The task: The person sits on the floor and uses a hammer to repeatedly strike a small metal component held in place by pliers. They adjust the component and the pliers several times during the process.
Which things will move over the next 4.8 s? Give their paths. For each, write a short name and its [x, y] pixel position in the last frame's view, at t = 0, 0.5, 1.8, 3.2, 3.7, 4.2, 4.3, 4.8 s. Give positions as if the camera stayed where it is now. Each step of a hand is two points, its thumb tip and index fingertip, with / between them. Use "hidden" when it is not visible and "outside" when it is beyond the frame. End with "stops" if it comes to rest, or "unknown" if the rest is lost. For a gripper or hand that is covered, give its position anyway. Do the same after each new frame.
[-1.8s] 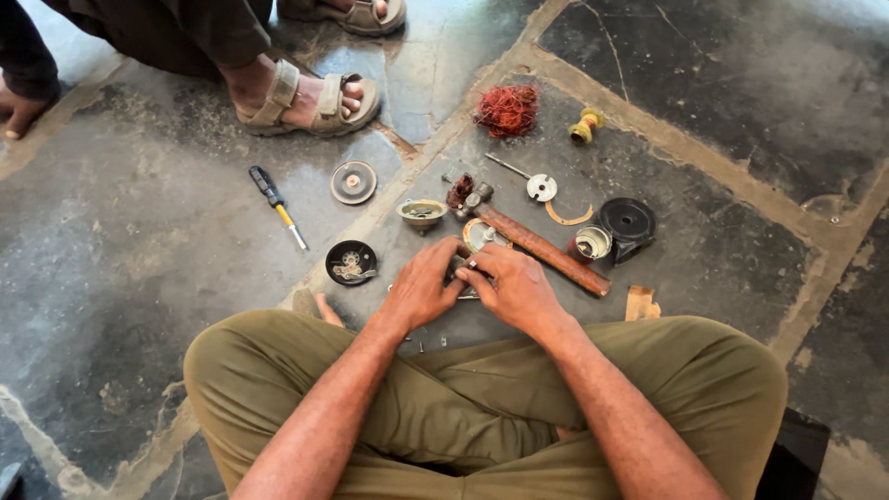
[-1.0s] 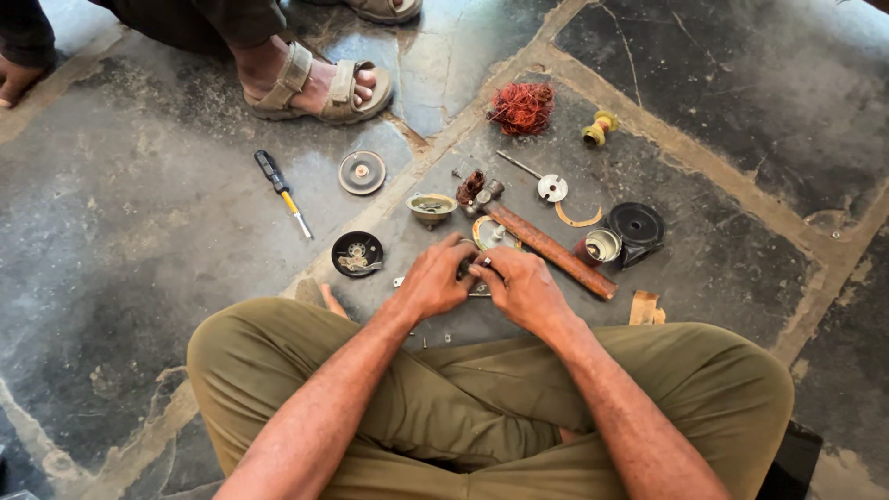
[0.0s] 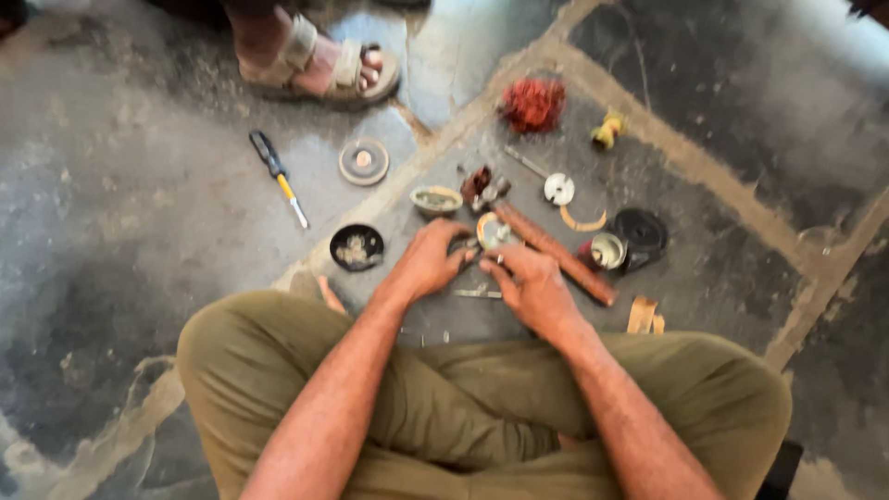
wooden-handled ball-peen hammer: [545, 244] [545, 244] [529, 240] [509, 294] hidden hidden hidden [553, 297]
left hand: [470, 250]/[468, 228] [474, 273]/[480, 241] [477, 256]/[475, 245] [467, 259]/[471, 249] unknown
right hand: [486, 262]/[490, 252] [481, 266]/[485, 257] [524, 247]/[541, 232] [508, 311]/[521, 243] unknown

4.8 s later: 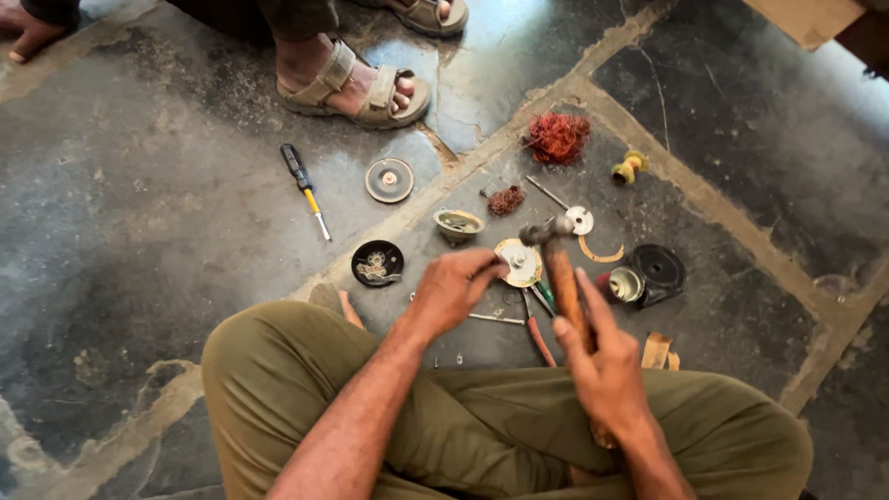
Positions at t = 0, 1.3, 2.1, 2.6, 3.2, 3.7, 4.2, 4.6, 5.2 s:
wooden-handled ball-peen hammer: [567, 299] [576, 313] [580, 291] [582, 283] [611, 284] [575, 293] [597, 299] [596, 299] [533, 313]
small metal punch: [497, 261] hidden [506, 256] [492, 256] [494, 250] [500, 253] [483, 245] [481, 250] hidden
left hand: [503, 270]/[496, 264] [508, 272]/[509, 263] [504, 269]/[501, 261] [498, 267]/[492, 259] [500, 266]/[494, 259] [502, 266]/[496, 258] [489, 261]/[484, 254] [485, 265]/[481, 257] [487, 270]/[486, 259]
right hand: [563, 322]/[585, 272] [568, 343]/[593, 281] [575, 329]/[598, 265] [578, 309]/[608, 240] [619, 264]/[610, 244] [570, 310]/[587, 259] [604, 279]/[595, 258] [605, 280]/[597, 257] [527, 334]/[544, 271]

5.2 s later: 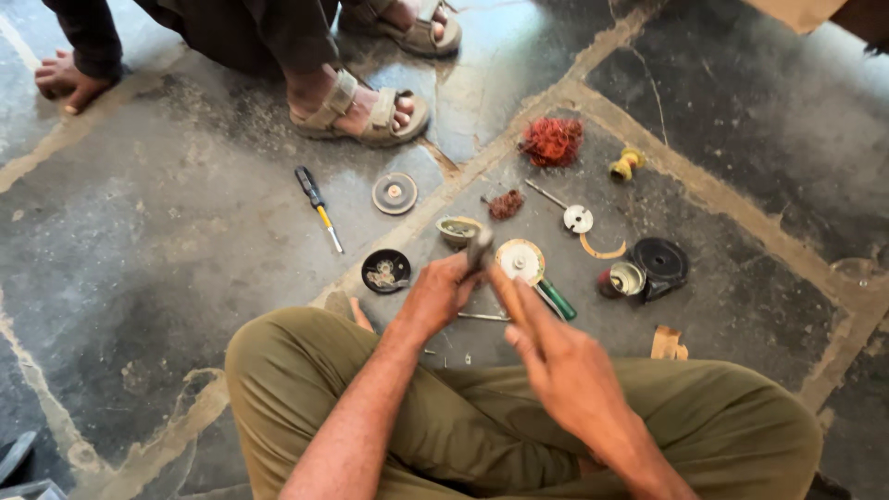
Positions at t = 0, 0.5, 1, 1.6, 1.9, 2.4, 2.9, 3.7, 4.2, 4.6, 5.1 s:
wooden-handled ball-peen hammer: [518, 312] [515, 306] [515, 307] [540, 263] [520, 277] [546, 261] [510, 296] [564, 279] stops
small metal punch: hidden hidden hidden [477, 254] [478, 254] [478, 256] [476, 259] [474, 265] [465, 282] stops
left hand: [481, 277]/[479, 266] [484, 274]/[477, 267] [483, 276]/[479, 267] [480, 272]/[473, 266] [481, 270]/[476, 258] [479, 271]/[471, 268] [478, 273]/[469, 271] [478, 287]/[473, 275] [457, 294]/[470, 266] stops
right hand: [514, 334]/[527, 272] [518, 323]/[535, 262] [513, 323]/[520, 264] [532, 293]/[555, 232] [520, 294]/[530, 235] [536, 291]/[561, 224] [511, 297]/[515, 244] [486, 280]/[493, 242] [516, 305]/[516, 294] [533, 325]/[542, 322] [501, 303]/[508, 293]

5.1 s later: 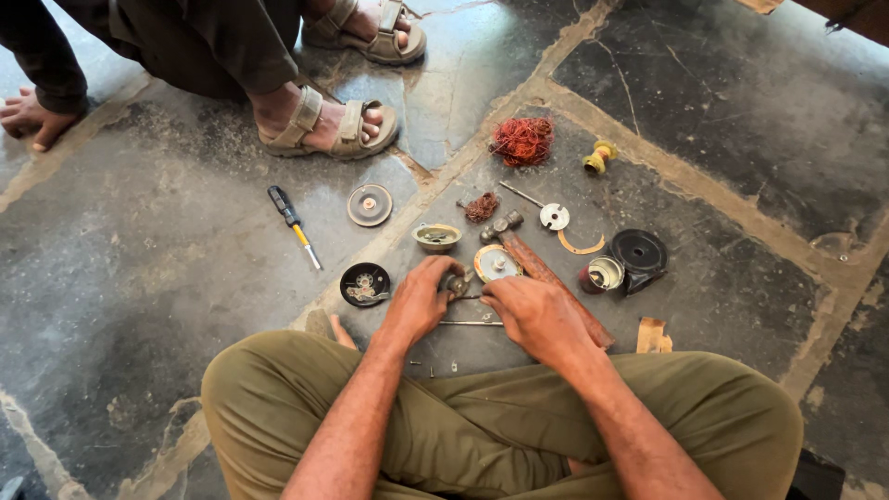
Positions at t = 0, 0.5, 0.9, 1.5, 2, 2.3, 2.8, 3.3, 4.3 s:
wooden-handled ball-peen hammer: [539, 271] [539, 271] [539, 271] [539, 271] [540, 277] [532, 273] [449, 310] [423, 315] [423, 293]
small metal punch: [456, 283] [457, 285] [455, 275] [452, 261] [449, 262] [454, 264] hidden hidden [462, 261]
left hand: [446, 294]/[457, 269] [449, 292]/[460, 269] [457, 302]/[468, 276] [462, 280]/[462, 270] stops
right hand: [486, 303]/[493, 293] [487, 297]/[485, 289] [475, 297]/[467, 286] [518, 290]/[528, 250] [525, 285]/[544, 255] [536, 255]/[548, 241] [495, 312]/[488, 254] [484, 306]/[471, 247] [490, 294]/[486, 236]

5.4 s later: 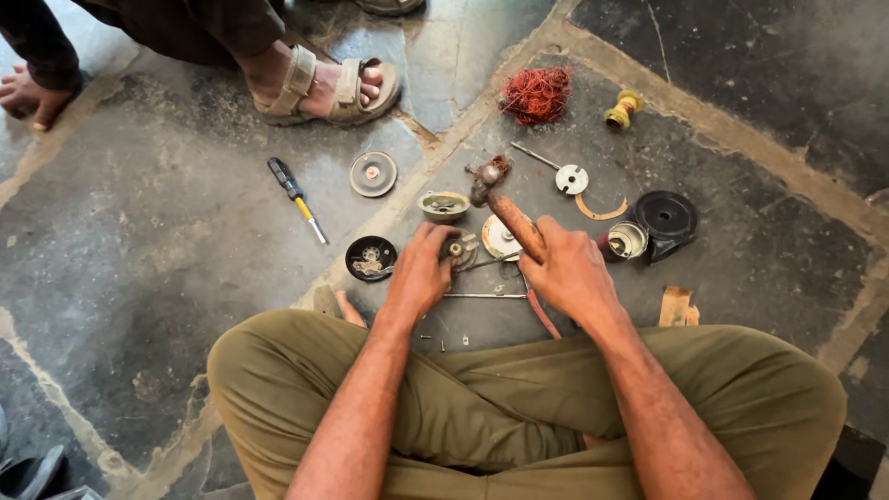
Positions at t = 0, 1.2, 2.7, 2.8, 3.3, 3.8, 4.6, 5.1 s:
wooden-handled ball-peen hammer: [529, 236] [558, 234] [555, 249] [557, 251] [548, 259] [510, 292] [549, 262] [544, 234]
small metal punch: [456, 249] [445, 229] [460, 239] [460, 240] [463, 242] [465, 241] [468, 239] [454, 235]
left hand: [451, 260]/[459, 233] [455, 246]/[450, 231] [460, 254]/[463, 243] [461, 254]/[463, 244] [463, 258]/[467, 247] [466, 260]/[469, 250] [468, 255]/[470, 247] [465, 252]/[468, 242]
right hand: [522, 256]/[540, 242] [528, 243]/[554, 211] [532, 270]/[552, 224] [532, 270]/[552, 225] [524, 274]/[541, 229] [497, 306]/[500, 239] [514, 280]/[532, 214] [531, 247]/[547, 204]

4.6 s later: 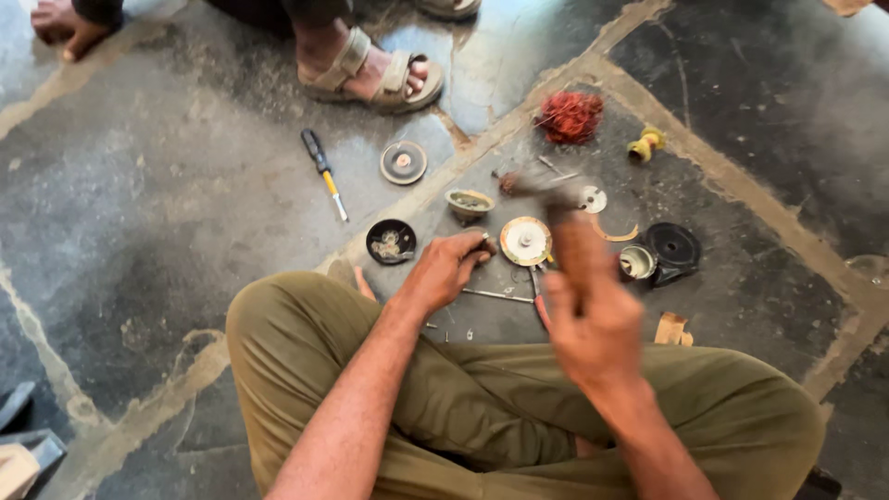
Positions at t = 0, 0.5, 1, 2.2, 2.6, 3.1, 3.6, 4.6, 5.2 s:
wooden-handled ball-peen hammer: [575, 264] [557, 245] [555, 252] [552, 247] [574, 253] [566, 264] [587, 276] [623, 260] [537, 278]
right hand: [536, 278]/[563, 219] [543, 256]/[563, 218] [544, 259]/[563, 245] [552, 283]/[567, 221] [565, 267]/[591, 216] [558, 287]/[581, 232] [554, 295]/[566, 234] [628, 237]/[625, 212] [539, 294]/[553, 241]

